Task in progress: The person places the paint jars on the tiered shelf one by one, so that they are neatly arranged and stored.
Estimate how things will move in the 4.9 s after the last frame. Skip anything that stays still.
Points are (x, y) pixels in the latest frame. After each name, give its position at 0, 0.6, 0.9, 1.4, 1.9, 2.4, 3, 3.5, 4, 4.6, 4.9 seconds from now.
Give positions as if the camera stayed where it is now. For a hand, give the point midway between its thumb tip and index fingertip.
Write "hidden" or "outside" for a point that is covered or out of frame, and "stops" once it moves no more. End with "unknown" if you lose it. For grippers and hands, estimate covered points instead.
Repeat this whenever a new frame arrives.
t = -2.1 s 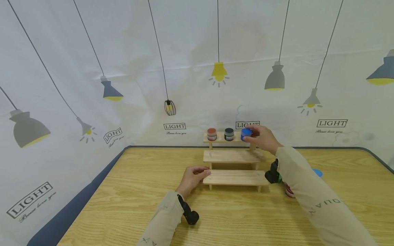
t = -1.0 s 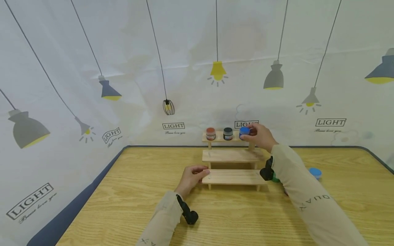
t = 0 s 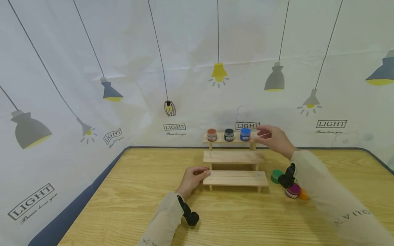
right hand: (253, 133) (271, 144) (281, 154) (301, 161) (313, 165) (312, 168) (308, 171) (307, 172) (307, 173) (312, 169) (309, 166)

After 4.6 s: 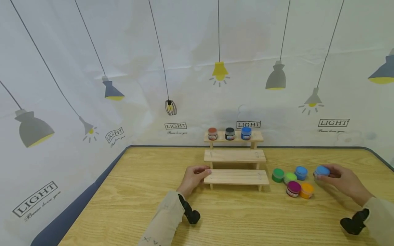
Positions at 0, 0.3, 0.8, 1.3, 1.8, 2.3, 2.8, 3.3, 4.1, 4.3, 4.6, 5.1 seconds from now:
light blue paint jar: (321, 173) (319, 169) (300, 169) (278, 162) (249, 162) (227, 158) (217, 153) (213, 152) stops
right hand: (313, 168) (310, 165) (293, 164) (271, 158) (245, 159) (224, 154) (214, 151) (211, 150) (211, 150) (211, 150) (211, 151) (215, 151)

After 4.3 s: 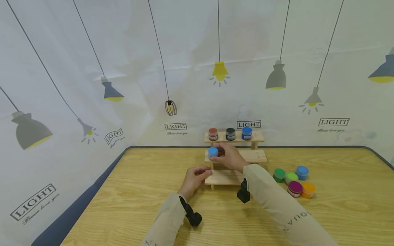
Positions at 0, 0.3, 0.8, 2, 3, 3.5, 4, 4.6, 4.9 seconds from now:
right hand: (211, 151) (211, 152) (215, 151) (263, 167) (305, 170) (304, 176) (299, 181) (298, 185) (299, 186)

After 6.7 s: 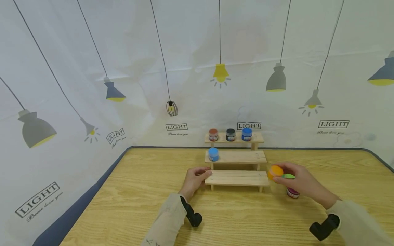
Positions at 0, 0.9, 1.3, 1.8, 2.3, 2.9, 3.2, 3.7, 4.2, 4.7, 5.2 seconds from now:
orange paint jar: (275, 173) (248, 163) (237, 157) (232, 154) stops
right hand: (269, 169) (244, 161) (233, 155) (228, 151) (228, 152) (229, 152) (229, 152) (238, 154) (255, 159) (279, 165) (290, 174)

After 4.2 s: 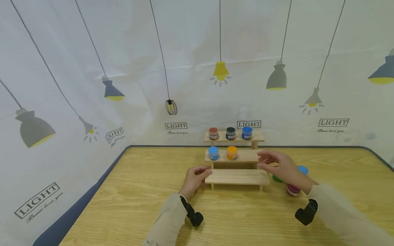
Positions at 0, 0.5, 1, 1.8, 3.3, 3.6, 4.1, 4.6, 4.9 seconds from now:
purple paint jar: (294, 190) (294, 190) (294, 190) (294, 188) hidden (291, 188) (288, 179) (274, 165) (265, 158)
right hand: (256, 158) (279, 164) (290, 172) (289, 181) unknown

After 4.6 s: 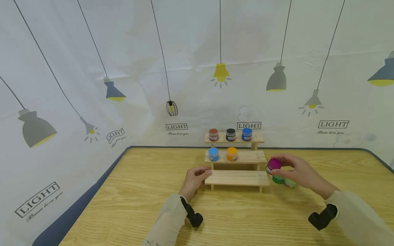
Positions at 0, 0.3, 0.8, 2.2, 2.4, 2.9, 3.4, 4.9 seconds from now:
purple paint jar: (273, 166) (265, 160) (252, 155) stops
right hand: (267, 163) (259, 157) (247, 152) (245, 152) (245, 151) (245, 151) (253, 151) (299, 162)

